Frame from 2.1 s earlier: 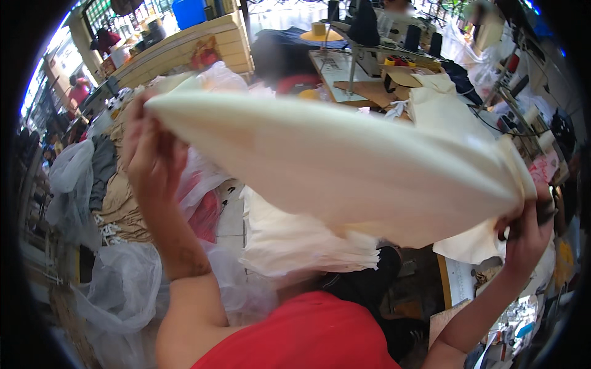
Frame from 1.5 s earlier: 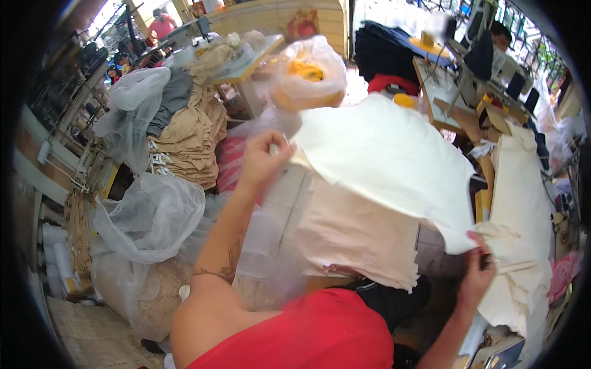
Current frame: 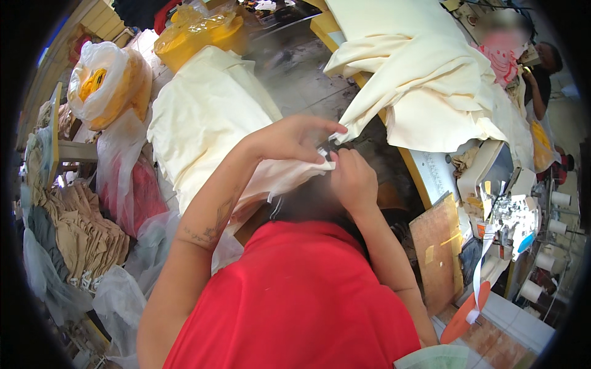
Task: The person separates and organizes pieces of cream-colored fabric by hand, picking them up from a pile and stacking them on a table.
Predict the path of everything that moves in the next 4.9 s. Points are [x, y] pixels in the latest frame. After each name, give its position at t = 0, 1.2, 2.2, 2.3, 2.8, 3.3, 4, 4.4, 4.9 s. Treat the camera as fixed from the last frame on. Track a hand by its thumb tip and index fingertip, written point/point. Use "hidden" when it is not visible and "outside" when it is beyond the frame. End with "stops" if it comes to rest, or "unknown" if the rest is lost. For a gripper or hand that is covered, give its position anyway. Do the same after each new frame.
cream fabric piece: [406, 83] [183, 150] [210, 149] stops
cream fabric piece: hidden hidden [415, 92] [415, 92] [415, 92] [427, 91] [353, 140] [118, 289] [88, 116]
small black thread snips: [331, 150] [476, 83] [366, 160] [363, 168] [341, 153] [384, 160] [421, 161] [457, 164] [433, 33]
left hand: [324, 159]/[345, 131] [38, 168]/[41, 143] [210, 162]/[202, 157] [255, 140]/[251, 132] [325, 156]/[341, 140] [332, 147]/[333, 136] [48, 178]/[44, 172] unknown
right hand: [334, 158]/[340, 156] [440, 76]/[422, 67] [349, 166]/[358, 158] [352, 171]/[363, 163] [337, 164]/[347, 167] [375, 151]/[389, 149] [476, 114]/[478, 92] [422, 155]/[413, 133] [377, 23]/outside

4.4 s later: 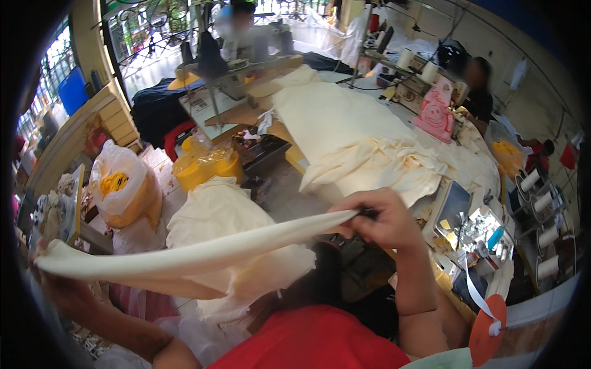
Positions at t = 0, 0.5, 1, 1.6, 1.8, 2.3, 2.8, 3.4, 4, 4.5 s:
cream fabric piece: [203, 258] [182, 203] [225, 243] [231, 238] [231, 238] [231, 238] [231, 238] [231, 238] hidden hidden
cream fabric piece: hidden hidden [361, 193] [361, 193] [361, 193] [365, 187] [312, 192] [217, 206] [227, 243] [237, 232]
small black thread snips: [368, 214] [325, 155] [328, 215] [329, 254] [324, 248] [388, 209] [403, 157] [304, 105] [323, 202] [331, 250]
left hand: [48, 257]/[42, 237] [63, 246]/[63, 240] [217, 277]/[207, 273] [316, 251]/[322, 242] [316, 255]/[325, 239] [325, 230]/[317, 233] [193, 217]/[194, 209] [98, 151]/[102, 141] [212, 295]/[207, 294] [310, 231]/[308, 234]
right hand: [343, 217]/[336, 209] [301, 162]/[293, 151] [311, 264]/[303, 256] [327, 260]/[333, 257] [321, 255]/[327, 256] [379, 203]/[384, 196] [387, 160]/[388, 151] [296, 110]/[297, 107] [306, 279]/[295, 273] [324, 251]/[331, 248]

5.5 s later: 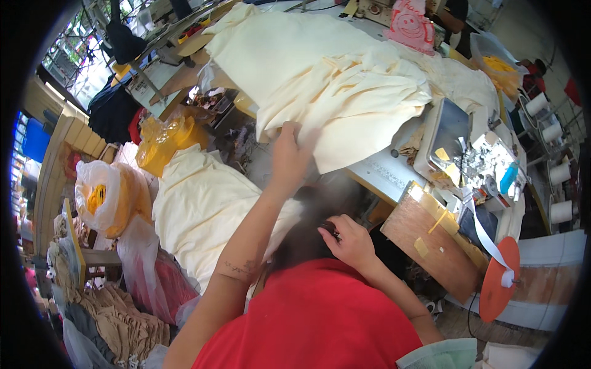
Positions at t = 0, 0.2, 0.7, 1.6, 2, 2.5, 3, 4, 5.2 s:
cream fabric piece: [342, 106] [354, 130] [199, 267] [172, 209] [199, 215] stops
cream fabric piece: hidden hidden hidden [315, 139] [315, 139] [315, 139] [332, 137] [174, 283] [176, 214]
small black thread snips: [331, 230] [366, 210] [350, 199] [268, 212] [281, 210] [295, 209] [348, 180] [339, 229] [270, 200]
left hand: [308, 135]/[300, 133] [284, 186]/[281, 177] [119, 306]/[113, 296] [171, 293]/[170, 277] [233, 233]/[233, 226] [284, 210]/[292, 191] [298, 195]/[291, 184] unknown
right hand: [324, 231]/[330, 221] [361, 204]/[361, 183] [329, 205]/[328, 193] [271, 209]/[256, 201] [291, 229]/[283, 221] [298, 213]/[306, 212] [340, 176]/[348, 166] [282, 212]/[261, 184] [269, 200]/[264, 199]

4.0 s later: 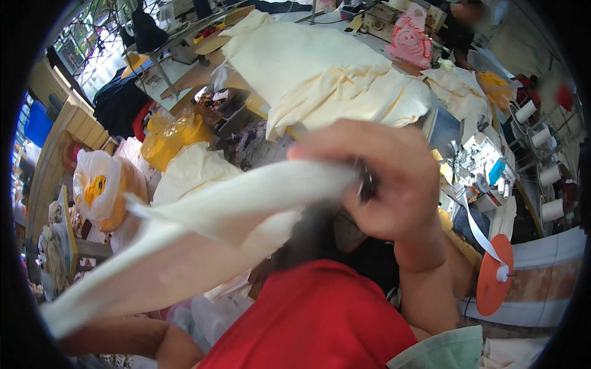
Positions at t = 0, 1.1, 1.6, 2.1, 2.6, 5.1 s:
cream fabric piece: [199, 240] [196, 194] [212, 211] stops
cream fabric piece: hidden [320, 133] [320, 133] [320, 133] [330, 127] [134, 141]
small black thread snips: [364, 182] [279, 190] [308, 211] [297, 203] [356, 174] [169, 38]
right hand: [315, 171]/[304, 140] [278, 191]/[273, 188] [300, 218]/[307, 208] [300, 207]/[308, 208] [349, 170]/[354, 162] [196, 58]/[195, 48]

